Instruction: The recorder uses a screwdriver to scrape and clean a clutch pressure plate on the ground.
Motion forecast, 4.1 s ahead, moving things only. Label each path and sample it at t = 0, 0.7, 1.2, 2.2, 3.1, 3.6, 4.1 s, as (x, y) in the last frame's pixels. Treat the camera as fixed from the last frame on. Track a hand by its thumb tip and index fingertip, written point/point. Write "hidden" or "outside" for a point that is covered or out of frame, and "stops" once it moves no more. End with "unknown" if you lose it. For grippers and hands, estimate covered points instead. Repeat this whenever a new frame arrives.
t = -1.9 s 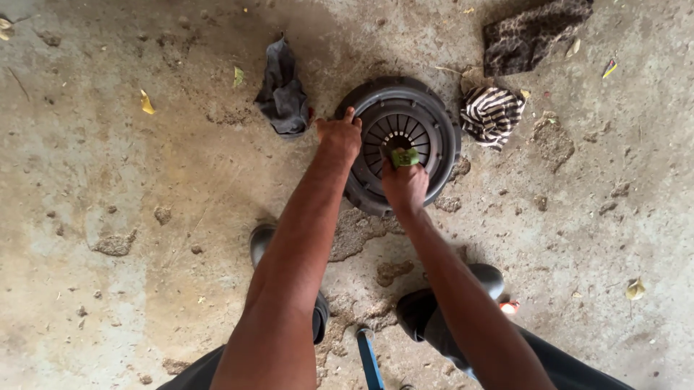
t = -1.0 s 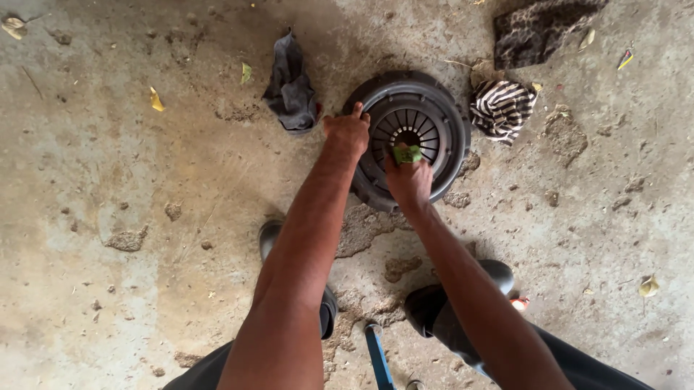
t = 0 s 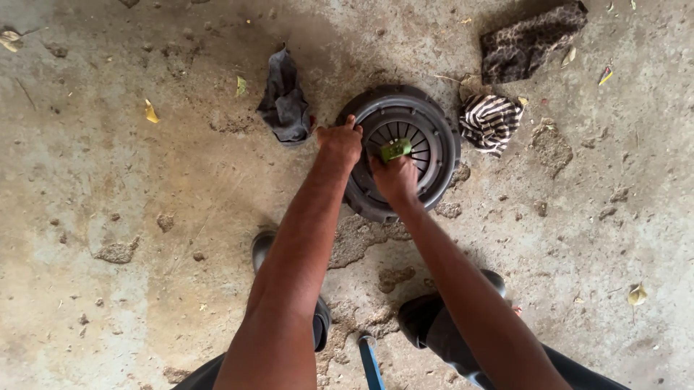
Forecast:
green-handled metal scraper: (391, 153) (428, 122) (399, 138) (402, 148) (397, 131) (398, 132) (399, 138)
right hand: (379, 153)/(380, 156) (409, 118)/(420, 126) (395, 134)/(387, 126) (399, 144)/(380, 135) (401, 137)/(381, 128) (398, 140)/(380, 129) (397, 140)/(379, 133)

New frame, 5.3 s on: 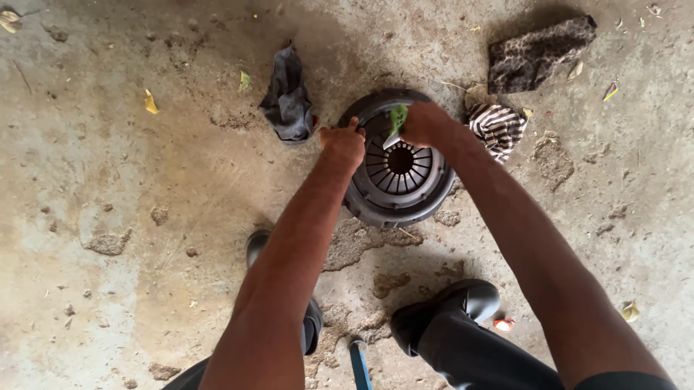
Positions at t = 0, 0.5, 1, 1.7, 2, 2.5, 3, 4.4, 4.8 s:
green-handled metal scraper: (396, 125) (417, 126) (403, 138) (379, 148) (403, 141) (402, 175) (415, 185) (419, 158) (434, 143)
right hand: (400, 130)/(402, 128) (412, 137)/(410, 135) (395, 147)/(387, 142) (390, 149)/(385, 146) (395, 156)/(395, 154) (393, 175)/(395, 173) (403, 182)/(403, 187) (431, 169)/(430, 165) (434, 155)/(434, 152)

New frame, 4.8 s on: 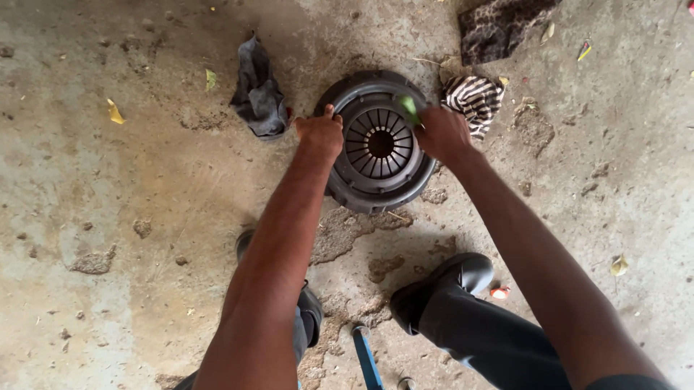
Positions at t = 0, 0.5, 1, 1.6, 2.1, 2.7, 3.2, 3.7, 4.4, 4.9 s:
green-handled metal scraper: (414, 119) (451, 143) (434, 146) (431, 169) (430, 171) (405, 177) (355, 189) (355, 194) (381, 174) (332, 174)
left hand: (330, 136)/(338, 112) (332, 140)/(339, 111) (331, 141)/(337, 110) (330, 140)/(338, 109) (330, 140)/(337, 108) (328, 142)/(336, 110) (326, 148)/(332, 113) (328, 153)/(333, 109) (319, 156)/(334, 115) (329, 136)/(331, 119)
right hand: (416, 131)/(415, 128) (439, 152)/(434, 153) (420, 164)/(419, 170) (410, 180)/(409, 185) (412, 178)/(402, 186) (389, 184)/(390, 192) (353, 192)/(356, 183) (361, 192)/(352, 182) (369, 183)/(379, 191) (333, 180)/(335, 175)

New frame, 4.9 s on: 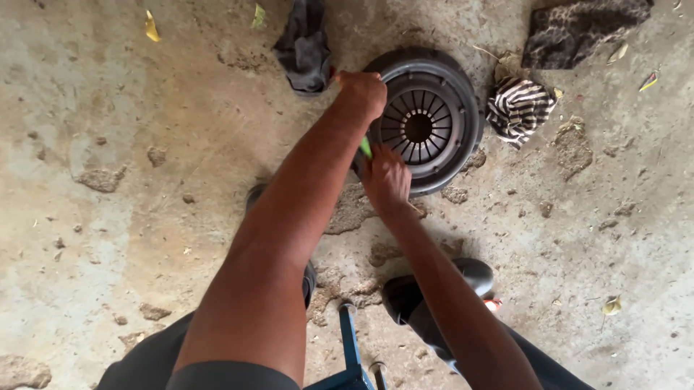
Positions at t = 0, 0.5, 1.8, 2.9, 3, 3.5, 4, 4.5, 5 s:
green-handled metal scraper: (368, 152) (371, 161) (393, 129) (384, 98) (383, 115) (449, 73) (426, 86) (418, 103) (405, 103)
left hand: (372, 111)/(377, 95) (363, 97)/(390, 87) (348, 103)/(389, 83) (362, 98)/(375, 92) (361, 97)/(379, 86) (363, 109)/(383, 79) (361, 112)/(383, 82) (363, 107)/(383, 81) (368, 109)/(387, 82)
right hand: (368, 158)/(371, 153) (375, 173)/(379, 165) (376, 146)/(389, 150) (378, 108)/(384, 114) (371, 130)/(383, 136) (422, 88)/(428, 85) (411, 98)/(411, 101) (400, 115)/(404, 119) (392, 123)/(397, 123)

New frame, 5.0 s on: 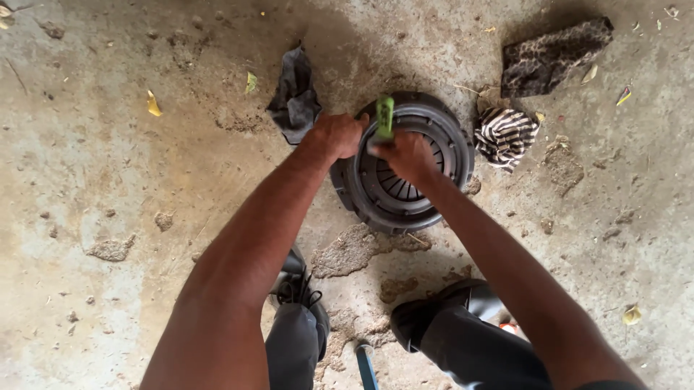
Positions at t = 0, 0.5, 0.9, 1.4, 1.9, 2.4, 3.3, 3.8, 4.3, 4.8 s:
green-handled metal scraper: (384, 130) (461, 130) (497, 138) (459, 114) (497, 122) (591, 197) (446, 166) (439, 144) (447, 156) (436, 146)
left hand: (351, 140)/(365, 115) (348, 140)/(361, 111) (350, 131)/(364, 110) (403, 98)/(416, 75) (407, 124)/(431, 75) (404, 142)/(429, 100) (401, 79)/(398, 70) (427, 83)/(424, 74) (406, 105)/(429, 92) (409, 109)/(430, 95)
right hand: (374, 149)/(379, 149) (439, 156)/(445, 140) (485, 153)/(483, 153) (452, 127)/(450, 121) (473, 135)/(474, 131) (568, 189)/(561, 183) (445, 156)/(439, 143) (440, 134)/(432, 130) (440, 145)/(435, 143) (429, 140)/(425, 129)

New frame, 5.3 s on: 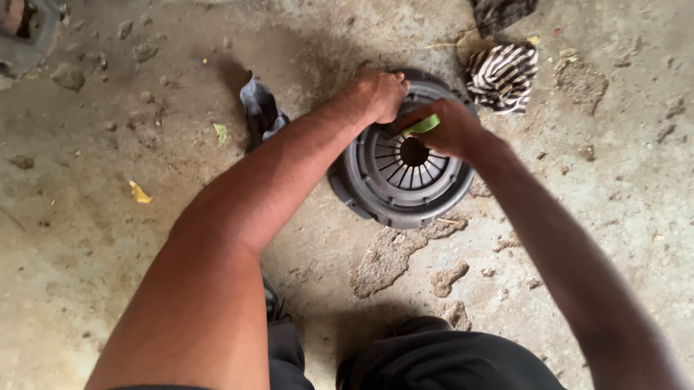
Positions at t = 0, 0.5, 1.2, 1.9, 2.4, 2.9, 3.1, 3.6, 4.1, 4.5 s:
green-handled metal scraper: (413, 128) (500, 114) (485, 167) (474, 169) (460, 171) (449, 177) (429, 174) (415, 170) (412, 162) (409, 160)
left hand: (389, 104)/(405, 83) (396, 97)/(407, 84) (382, 97)/(407, 66) (384, 100)/(406, 69) (382, 99)/(406, 70) (382, 104)/(408, 69) (383, 103)/(408, 61) (382, 110)/(410, 68) stops
right hand: (404, 136)/(394, 135) (474, 136)/(475, 122) (473, 170)/(468, 176) (460, 172)/(453, 178) (449, 177)/(447, 178) (436, 195)/(437, 196) (415, 180)/(412, 179) (404, 184)/(402, 186) (407, 177)/(410, 187) (407, 176)/(406, 187)

